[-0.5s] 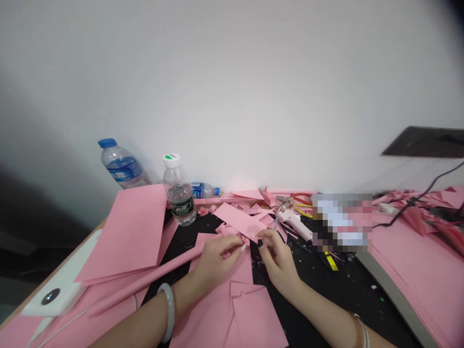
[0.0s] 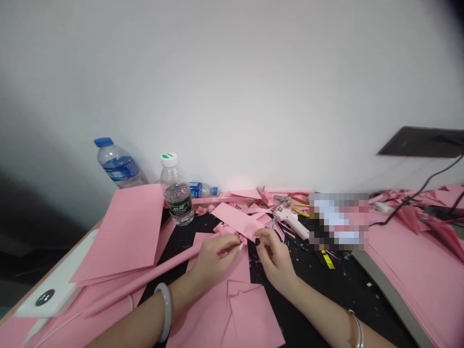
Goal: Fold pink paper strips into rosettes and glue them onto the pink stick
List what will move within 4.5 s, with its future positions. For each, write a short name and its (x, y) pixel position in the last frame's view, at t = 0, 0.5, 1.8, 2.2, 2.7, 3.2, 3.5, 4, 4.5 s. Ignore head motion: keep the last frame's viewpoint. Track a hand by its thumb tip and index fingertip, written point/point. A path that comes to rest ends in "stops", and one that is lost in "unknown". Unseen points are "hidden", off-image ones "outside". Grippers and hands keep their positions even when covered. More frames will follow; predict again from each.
small pink paper square: (254, 315) (254, 315) (250, 304) (240, 279) (244, 265) (228, 264) (221, 232) (238, 264) (238, 262)
wide pink paper strip: (238, 220) (238, 220) (238, 220) (238, 220) (238, 220) (238, 220) (244, 225) (265, 178) (250, 193)
left hand: (241, 245)/(246, 246) (228, 234)/(233, 236) (227, 256)/(236, 261) (236, 263)/(240, 265) (234, 261)/(229, 268) (228, 247)/(236, 254) (208, 227)/(215, 223) (232, 248)/(233, 258) (233, 249)/(234, 256)
right hand: (260, 243)/(255, 238) (261, 240)/(256, 235) (248, 329)/(251, 293) (242, 262)/(259, 272) (259, 248)/(247, 239) (243, 277)/(226, 269) (246, 242)/(240, 221) (286, 194)/(277, 180) (278, 195)/(264, 187)

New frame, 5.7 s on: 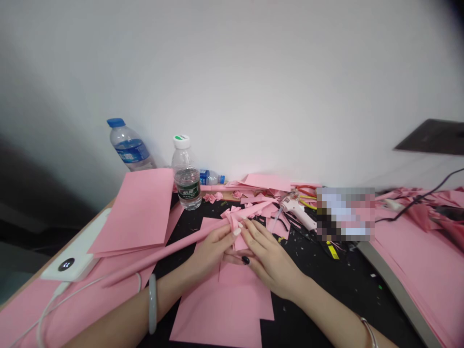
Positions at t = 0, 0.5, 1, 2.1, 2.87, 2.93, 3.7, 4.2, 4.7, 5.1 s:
small pink paper square: (241, 237) (247, 243) (240, 243) (250, 265) (250, 234) (250, 234) (255, 246) (252, 243) (255, 249) (253, 251)
left hand: (240, 230)/(249, 223) (246, 234)/(251, 242) (245, 244)/(244, 246) (245, 255)/(244, 267) (237, 231)/(239, 237) (237, 230)/(240, 234) (250, 262)/(254, 235) (246, 243)/(250, 259) (255, 253)/(257, 269) (254, 257)/(263, 268)
right hand: (249, 256)/(238, 227) (264, 243)/(260, 246) (254, 254)/(266, 270) (254, 251)/(257, 262) (269, 232)/(263, 242) (265, 237)/(261, 248) (260, 248)/(271, 262) (260, 242)/(255, 240) (258, 245)/(259, 253) (258, 246)/(256, 252)

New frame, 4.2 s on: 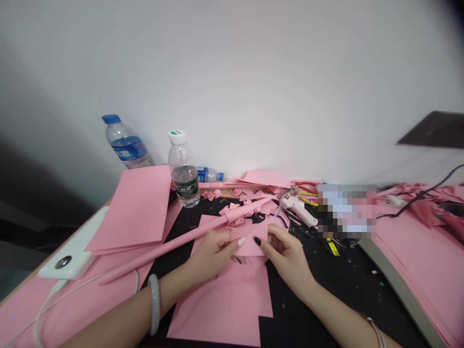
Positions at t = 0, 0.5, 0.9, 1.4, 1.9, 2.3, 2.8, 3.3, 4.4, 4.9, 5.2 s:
left hand: (245, 240)/(248, 256) (253, 250)/(256, 266) (252, 254)/(262, 265) (252, 254)/(261, 254) (251, 247)/(257, 254) (249, 246)/(256, 251) (246, 242)/(253, 246) (242, 228)/(248, 241) (249, 258)/(249, 264) stops
right hand: (258, 239)/(254, 236) (257, 242)/(258, 250) (257, 243)/(254, 249) (266, 244)/(250, 230) (268, 245)/(248, 227) (264, 247)/(246, 226) (263, 247)/(245, 227) (264, 247)/(243, 227) (255, 243)/(263, 254) stops

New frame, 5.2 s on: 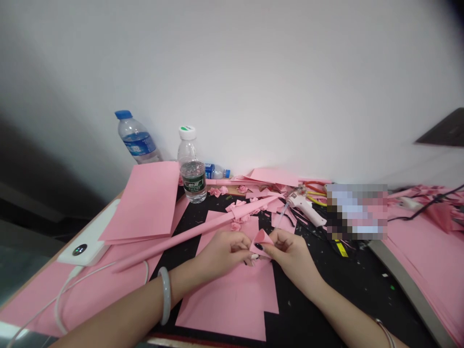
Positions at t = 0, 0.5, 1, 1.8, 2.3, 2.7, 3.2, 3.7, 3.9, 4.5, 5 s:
small pink paper square: (261, 244) (260, 243) (256, 237) (254, 229) (258, 244) (258, 249) (257, 255) (253, 240) (251, 237) stops
left hand: (253, 254)/(253, 259) (255, 250)/(248, 256) (255, 243)/(244, 249) (248, 230)/(243, 237) (251, 240)/(249, 249) (250, 243)/(244, 255) (251, 250)/(248, 259) (255, 238)/(256, 244) (252, 234)/(253, 248) (253, 240)/(243, 247) (252, 242)/(247, 253)
right hand: (261, 242)/(271, 252) (260, 242)/(268, 253) (264, 233)/(272, 250) (262, 236)/(274, 256) (257, 242)/(269, 252) (257, 241)/(268, 250) (262, 235)/(270, 243) (261, 237)/(266, 236) (260, 240)/(262, 234) (263, 240)/(261, 247) (261, 238)/(266, 252)

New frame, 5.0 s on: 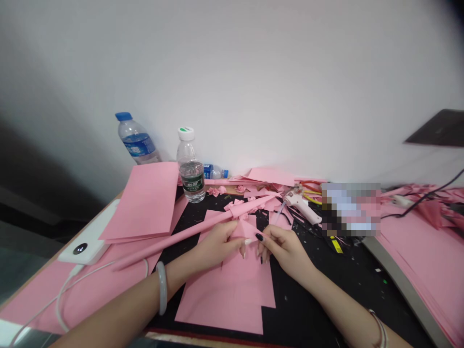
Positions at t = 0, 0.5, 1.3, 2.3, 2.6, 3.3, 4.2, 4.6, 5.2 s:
small pink paper square: (246, 232) (244, 233) (245, 234) (246, 242) (246, 241) (247, 237) (251, 230) (245, 233) (250, 239)
left hand: (250, 239)/(245, 250) (252, 244)/(254, 247) (252, 243)/(253, 252) (246, 235)/(250, 229) (246, 234)/(247, 235) (244, 230)/(238, 238) (248, 224)/(239, 230) (253, 236)/(248, 238) (249, 236)/(238, 242)
right hand: (258, 234)/(263, 249) (258, 236)/(259, 250) (257, 236)/(268, 252) (262, 230)/(267, 240) (256, 238)/(261, 242) (329, 203)/(357, 190) (260, 229)/(262, 237) (258, 237)/(262, 248) (262, 237)/(273, 249)

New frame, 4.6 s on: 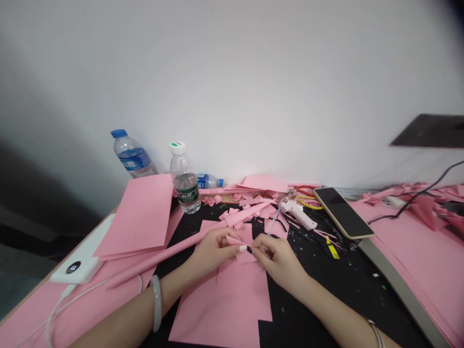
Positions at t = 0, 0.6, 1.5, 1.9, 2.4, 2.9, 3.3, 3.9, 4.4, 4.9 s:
small pink paper square: (239, 244) (245, 249) (253, 257) (252, 256) (253, 246) (248, 243) (248, 248) (241, 248) (239, 255) (248, 246)
left hand: (247, 246)/(242, 248) (243, 246)/(232, 252) (245, 263)/(250, 246) (246, 269)/(250, 258) (248, 263)/(250, 253) (245, 242)/(247, 260) (248, 251)/(249, 266) (247, 248)/(250, 258) (245, 258)/(249, 257) (240, 235)/(243, 239)
right hand: (252, 247)/(256, 258) (256, 246)/(268, 259) (264, 238)/(279, 255) (254, 250)/(265, 251) (252, 262)/(254, 249) (253, 246)/(249, 241) (256, 245)/(248, 242) (259, 260)/(240, 239) (255, 254)/(258, 264) (259, 240)/(255, 234)

